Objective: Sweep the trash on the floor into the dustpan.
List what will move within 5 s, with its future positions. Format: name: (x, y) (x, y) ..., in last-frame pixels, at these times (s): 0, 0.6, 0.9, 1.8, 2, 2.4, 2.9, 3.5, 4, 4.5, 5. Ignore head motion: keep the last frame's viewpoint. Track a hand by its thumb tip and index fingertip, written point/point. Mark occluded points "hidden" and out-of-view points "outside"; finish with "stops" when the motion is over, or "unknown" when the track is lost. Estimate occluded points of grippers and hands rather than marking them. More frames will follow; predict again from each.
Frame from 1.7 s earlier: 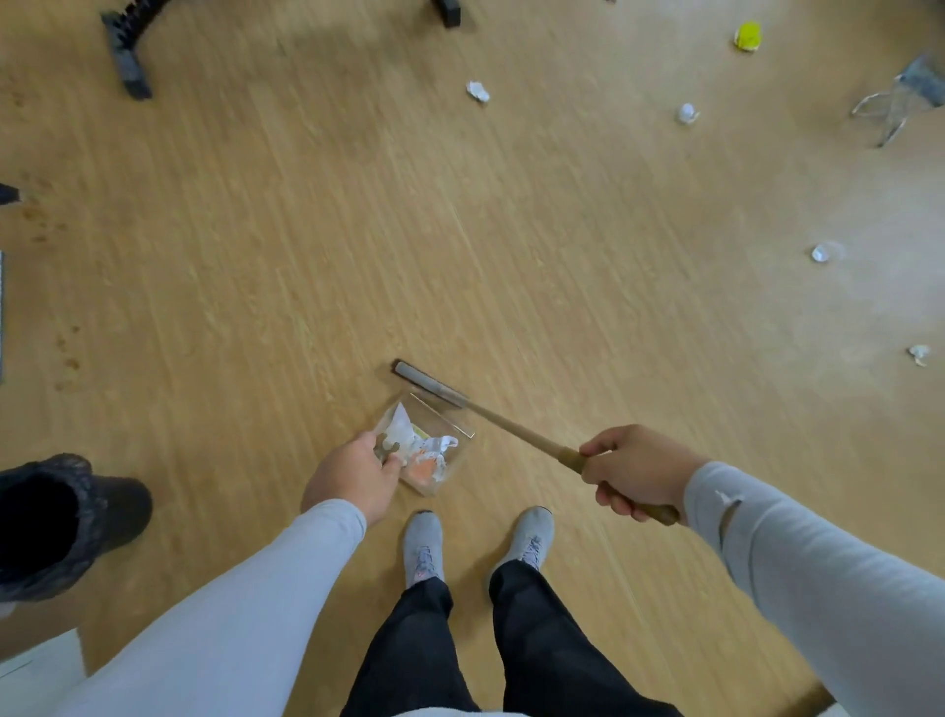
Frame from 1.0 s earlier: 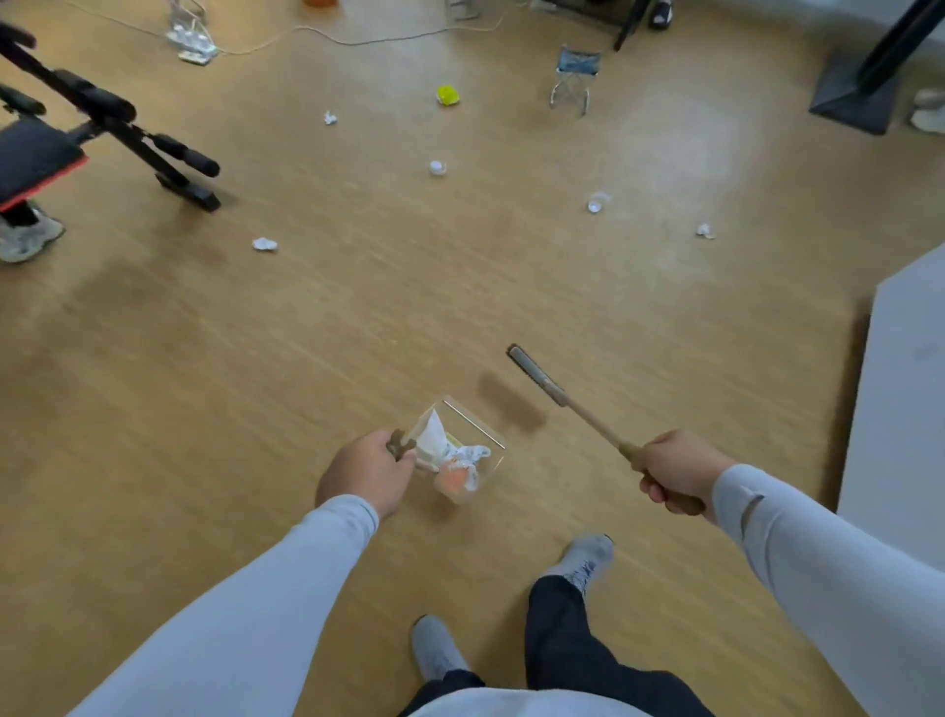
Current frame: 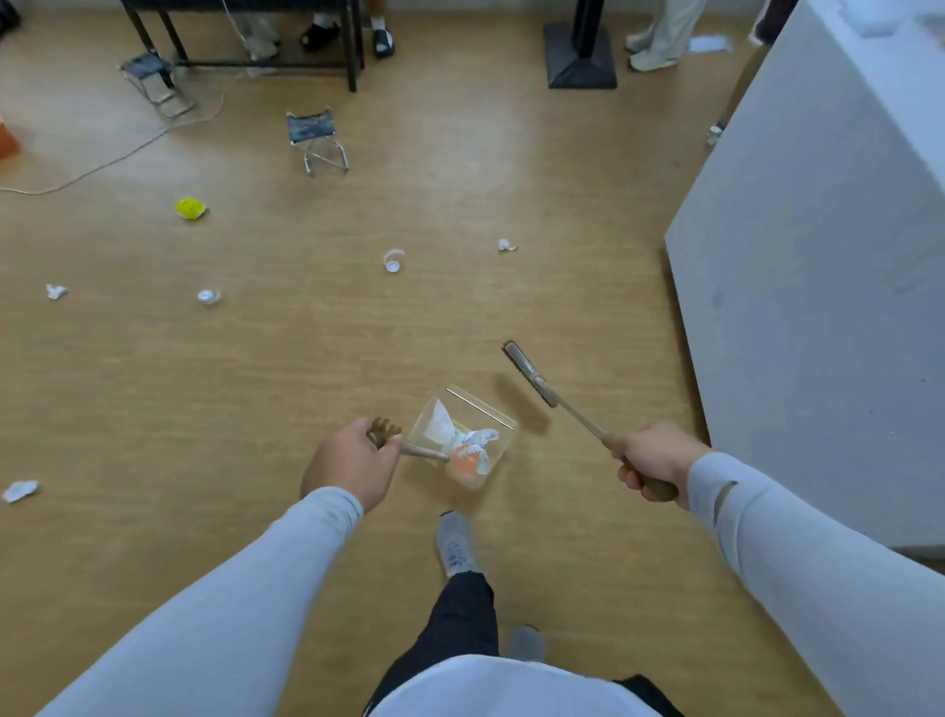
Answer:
broom with wooden handle: (582, 418) (581, 261) (609, 201) (589, 105) (583, 94) (573, 79) (553, 106) (545, 99) (504, 73) (435, 75) (394, 90)
clear plastic dustpan: (462, 438) (482, 275) (525, 218) (521, 131) (519, 122) (518, 113) (515, 120) (512, 124) (475, 101) (399, 125) (382, 144)
left hand: (394, 433)/(386, 446) (437, 270)/(430, 280) (478, 209)/(471, 217) (487, 131)/(483, 136) (488, 123)/(485, 128) (496, 114)/(494, 120) (505, 125)/(501, 132) (500, 125)/(496, 135) (453, 107)/(451, 117) (387, 133)/(388, 141) (373, 146)/(368, 161)
right hand: (617, 453)/(616, 467) (609, 280)/(610, 294) (637, 221)/(631, 231) (614, 115)/(612, 129) (607, 101)/(605, 113) (599, 85)/(597, 89) (584, 105)/(579, 114) (581, 90)/(575, 98) (532, 69)/(532, 75) (463, 68)/(463, 75) (423, 79)/(423, 86)

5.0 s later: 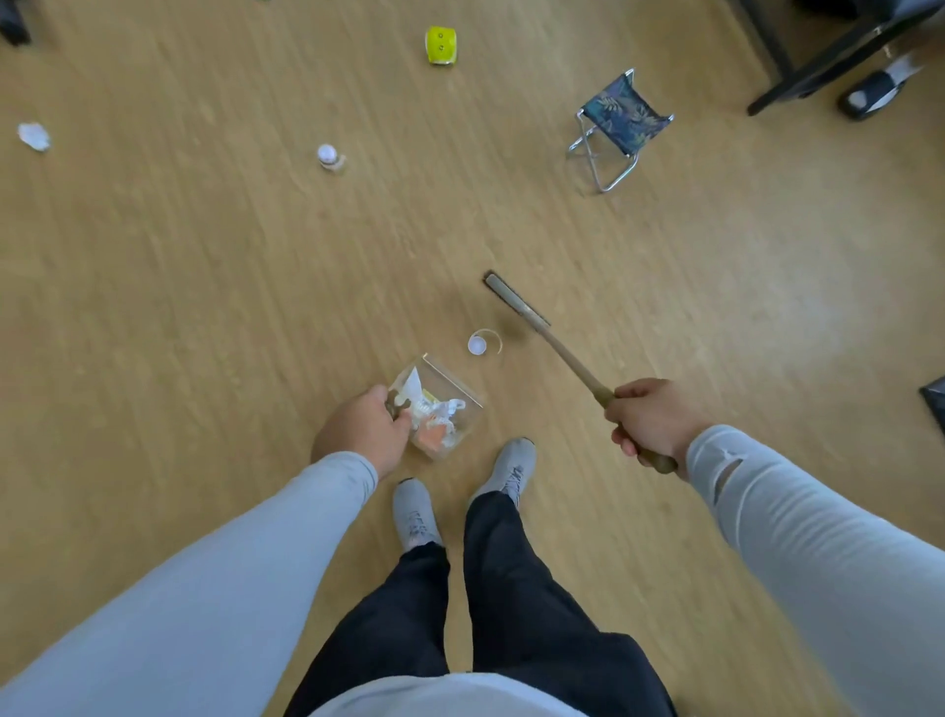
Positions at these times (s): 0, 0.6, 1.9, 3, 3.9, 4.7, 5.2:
broom with wooden handle: (570, 359) (556, 387) (550, 171) outside (358, 70) (490, 408) (470, 463)
clear plastic dustpan: (434, 407) (433, 394) (396, 254) (245, 69) (281, 208) (400, 512) (399, 537)
clear plastic cup with white base: (483, 343) (442, 408) (425, 270) (266, 84) hidden hidden hidden
left hand: (404, 406)/(387, 401) (398, 390)/(384, 388) (316, 262)/(311, 270) (186, 78)/(183, 98) (206, 255)/(193, 275) (355, 567)/(346, 573) (367, 575)/(358, 578)
right hand: (615, 414)/(609, 413) (641, 418)/(631, 416) (611, 210)/(608, 223) outside/(415, 2) (440, 71)/(428, 71) (558, 430)/(546, 436) (572, 454)/(551, 449)

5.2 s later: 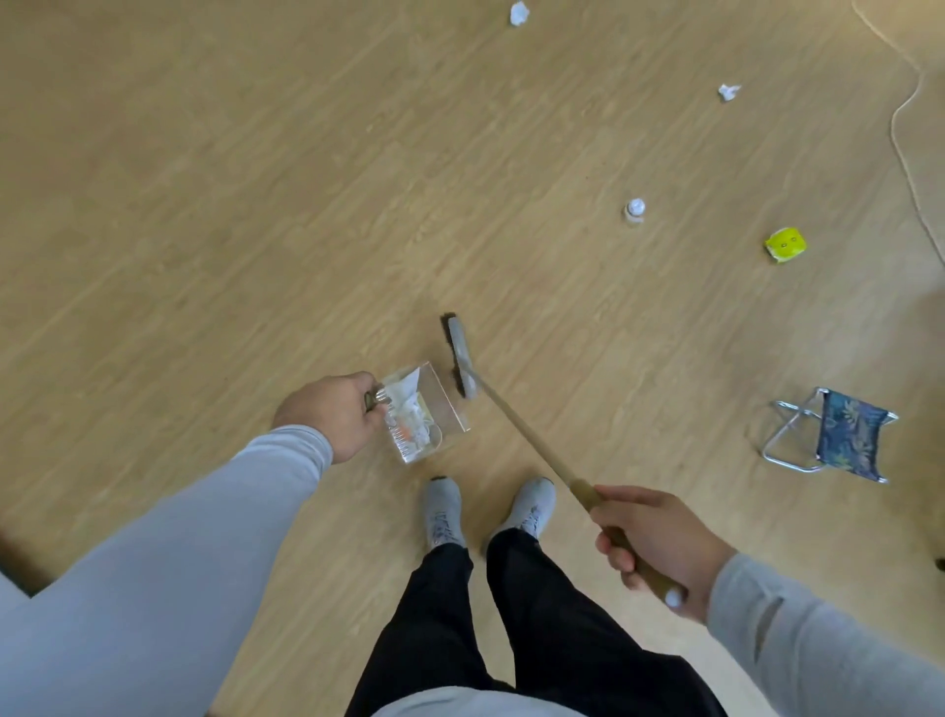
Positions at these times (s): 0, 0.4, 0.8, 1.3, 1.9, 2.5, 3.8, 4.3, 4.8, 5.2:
broom with wooden handle: (529, 435) (564, 412) (688, 335) (866, 225) (874, 93) (841, 72) outside outside outside outside
clear plastic dustpan: (422, 412) (424, 414) (525, 339) (699, 199) (745, 81) (748, 76) (935, 44) outside outside outside
clear plastic cup with white base: hidden (431, 438) (532, 366) (706, 225) (751, 102) (752, 91) (939, 63) outside outside outside
left hand: (383, 402)/(373, 397) (384, 409)/(370, 408) (469, 311)/(455, 312) (660, 152)/(635, 149) (716, 50)/(697, 57) (731, 62)/(720, 67) (913, 7)/(895, 13) outside outside outside
right hand: (597, 521)/(585, 500) (619, 474)/(606, 461) (734, 401)/(715, 401) (894, 284)/(881, 289) (900, 137)/(896, 153) (865, 104)/(851, 108) outside outside outside outside

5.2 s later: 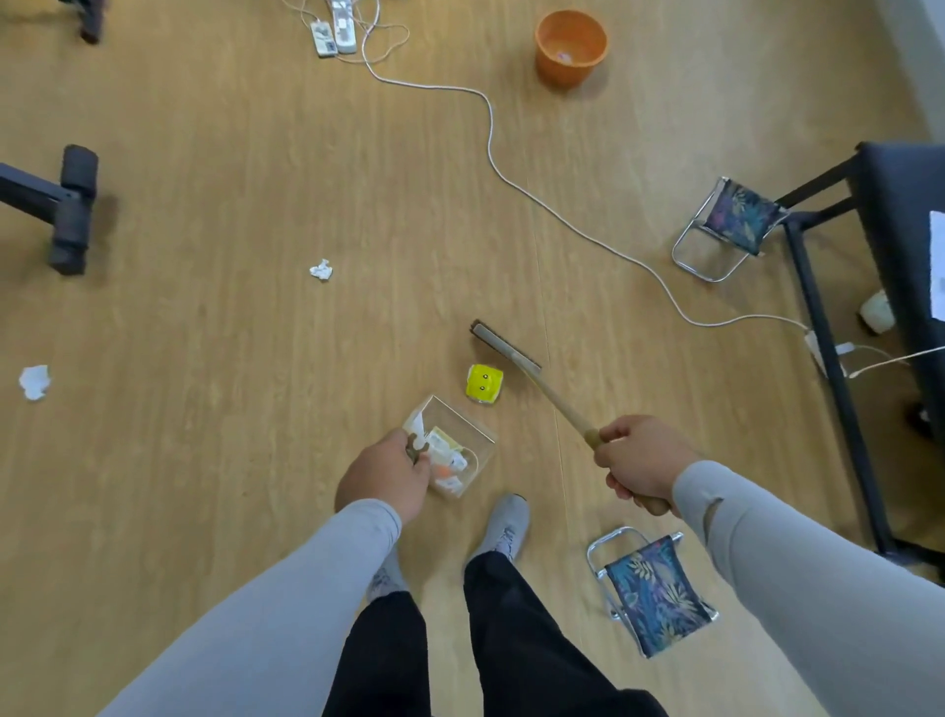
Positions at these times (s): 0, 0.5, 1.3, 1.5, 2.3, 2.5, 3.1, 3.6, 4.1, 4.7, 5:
broom with wooden handle: (561, 405) (576, 434) (479, 274) (418, 222) (295, 119) (284, 117) (286, 114) (243, 105) (76, 134) outside outside
clear plastic dustpan: (449, 445) (459, 440) (367, 346) (306, 308) (237, 222) (237, 217) (227, 217) (213, 215) (61, 276) outside outside
clear plastic cup with white base: (462, 463) (472, 460) (395, 362) (330, 322) (258, 227) (258, 222) hidden hidden hidden hidden hidden
yellow plastic container: (484, 383) (452, 428) (361, 333) (291, 297) (224, 214) (224, 213) (213, 215) (200, 210) (42, 271) outside outside
small crumpled white paper: (320, 269) (320, 269) (320, 269) (320, 269) (320, 269) (320, 269) (226, 185) (239, 196) (82, 238) outside outside
left hand: (421, 449)/(413, 459) (428, 448)/(419, 458) (300, 363)/(294, 377) (243, 320)/(241, 334) (195, 236)/(192, 249) (207, 227)/(204, 240) (199, 229)/(194, 243) (168, 237)/(168, 254) (0, 322)/(11, 341) outside outside
right hand: (605, 456)/(597, 442) (666, 475)/(651, 466) (535, 305)/(530, 309) (472, 250)/(472, 255) (348, 130)/(345, 135) (332, 118)/(329, 127) (342, 64)/(340, 81) (297, 87)/(295, 100) (130, 104)/(139, 115) outside outside

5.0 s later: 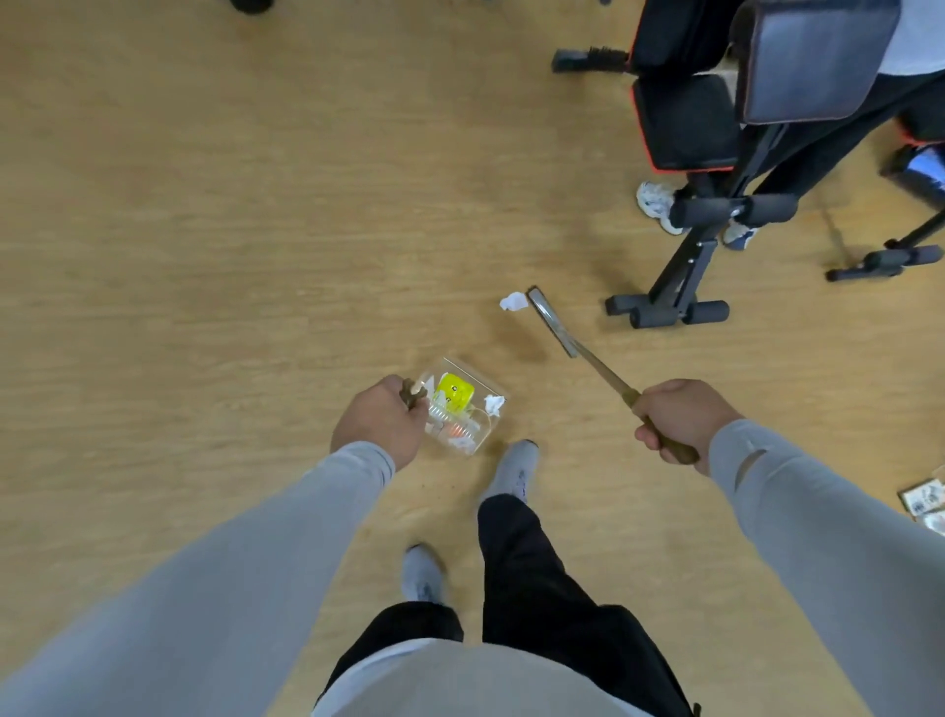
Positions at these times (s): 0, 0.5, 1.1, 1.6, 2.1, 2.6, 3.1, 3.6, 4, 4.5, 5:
broom with wooden handle: (605, 373) (607, 266) (582, 266) (550, 277) (562, 261) (572, 258) (590, 263) (635, 256) (616, 247) (602, 246) (562, 257)
clear plastic dustpan: (459, 407) (492, 317) (477, 297) (469, 300) stops
yellow plastic container: (455, 392) (486, 306) (469, 287) (461, 289) stops
small crumpled white paper: (493, 404) (519, 315) (501, 295) (491, 296) (480, 305) stops
crumpled white tissue: (514, 302) (514, 302) (488, 284) (475, 278) (467, 279) (459, 285) (466, 285) (473, 286) (478, 286) (466, 257) (465, 258)
left hand: (420, 394)/(411, 399) (460, 311)/(448, 318) (455, 298)/(444, 307) (450, 296)/(440, 306) (446, 304)/(437, 315) (446, 301)/(438, 313) (444, 295)/(435, 305) (443, 294)/(435, 306) (445, 299)/(436, 309) stops
right hand: (644, 408)/(636, 415) (646, 290)/(637, 302) (647, 264)/(636, 266) (605, 282)/(593, 286) (618, 254)/(610, 256) (638, 245)/(626, 250) (666, 239)/(649, 245) (712, 227)/(694, 234) (696, 227)/(680, 231) (688, 223)/(668, 225) (623, 266)/(610, 277)

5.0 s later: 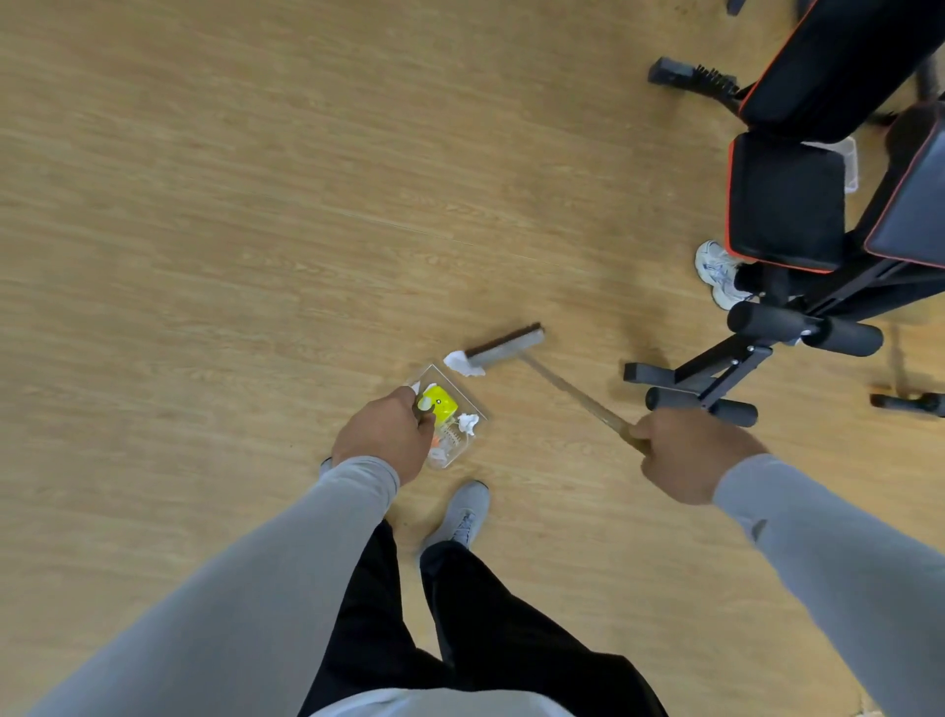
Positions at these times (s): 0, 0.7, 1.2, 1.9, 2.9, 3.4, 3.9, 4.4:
broom with wooden handle: (585, 401) (653, 428) (679, 487) (540, 358) (289, 118) outside outside outside
clear plastic dustpan: (444, 417) (448, 421) (445, 424) (399, 395) (37, 100) outside outside outside
yellow plastic container: (439, 402) (442, 407) (436, 411) (400, 381) (27, 80) outside outside outside
small crumpled white paper: (468, 424) (471, 427) (469, 430) (441, 400) (99, 91) outside outside outside
crumpled white tissue: (462, 362) (467, 387) (457, 401) (428, 369) (164, 119) outside outside outside
left hand: (426, 410)/(413, 419) (426, 409)/(409, 417) (424, 410)/(409, 417) (341, 393)/(326, 409) outside outside outside outside
right hand: (658, 452)/(638, 449) (757, 474)/(723, 447) (831, 520)/(785, 490) (597, 406)/(593, 400) (343, 152)/(353, 172) outside outside outside

